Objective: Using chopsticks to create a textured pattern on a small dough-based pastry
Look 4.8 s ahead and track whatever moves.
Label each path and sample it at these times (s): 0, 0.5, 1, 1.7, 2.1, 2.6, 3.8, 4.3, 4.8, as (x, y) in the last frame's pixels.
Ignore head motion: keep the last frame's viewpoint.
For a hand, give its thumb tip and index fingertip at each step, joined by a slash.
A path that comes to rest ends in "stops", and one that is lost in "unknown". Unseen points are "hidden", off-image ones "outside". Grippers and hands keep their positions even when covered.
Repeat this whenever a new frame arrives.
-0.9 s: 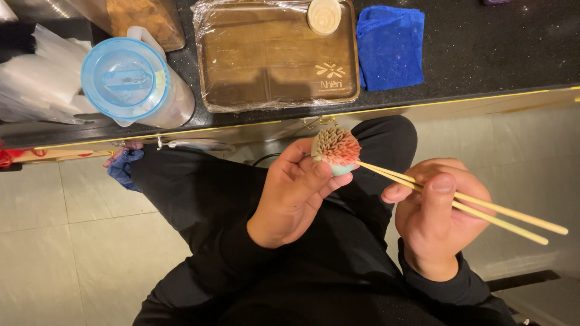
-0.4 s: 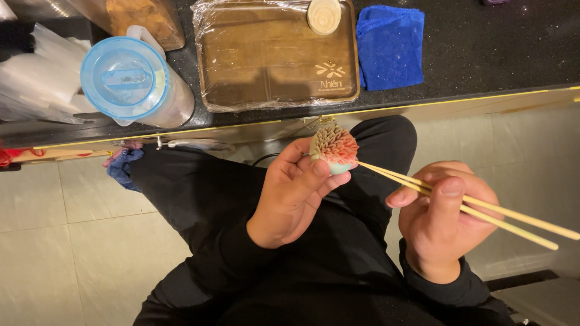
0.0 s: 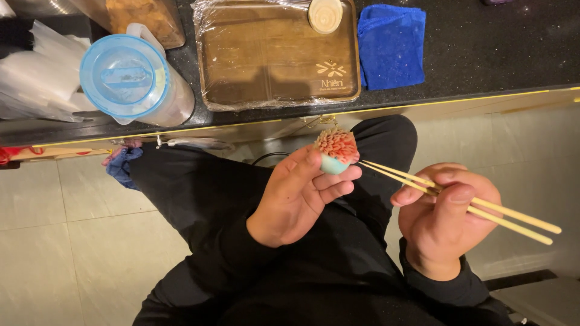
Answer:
pair of wooden chopsticks: (458, 198) (452, 201) (451, 202) (450, 202) (462, 197) (455, 188) (457, 194) (465, 198) (481, 162)
left hand: (318, 155)/(333, 162) (320, 158)/(340, 161) (321, 158)/(340, 161) (318, 157)/(341, 160) (319, 160)/(339, 148) (320, 166)/(339, 146) (324, 174)/(337, 151) (326, 177)/(331, 148) (323, 166)/(320, 130)
right hand: (461, 190)/(442, 176) (448, 195)/(429, 182) (447, 194)/(429, 181) (440, 192)/(426, 181) (460, 182)/(435, 178) (454, 170)/(427, 172) (448, 170)/(425, 177) (449, 172)/(429, 178) (482, 134)/(450, 148)

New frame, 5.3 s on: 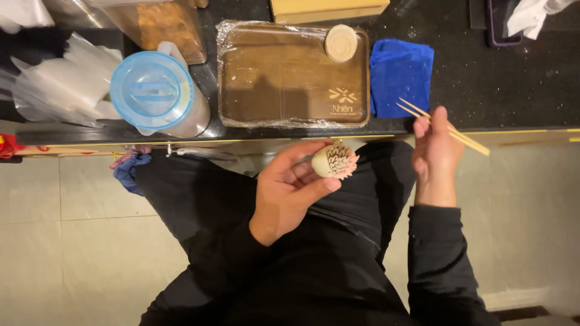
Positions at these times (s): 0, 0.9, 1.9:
small multicolored textured pastry: (334, 161) (356, 186) (353, 189)
pair of wooden chopsticks: (443, 127) (505, 243) (460, 267)
left hand: (336, 185)/(322, 149) (328, 190)/(348, 205) (328, 193)/(356, 192)
right hand: (440, 108)/(434, 115) (504, 231)/(493, 218) (455, 265)/(442, 240)

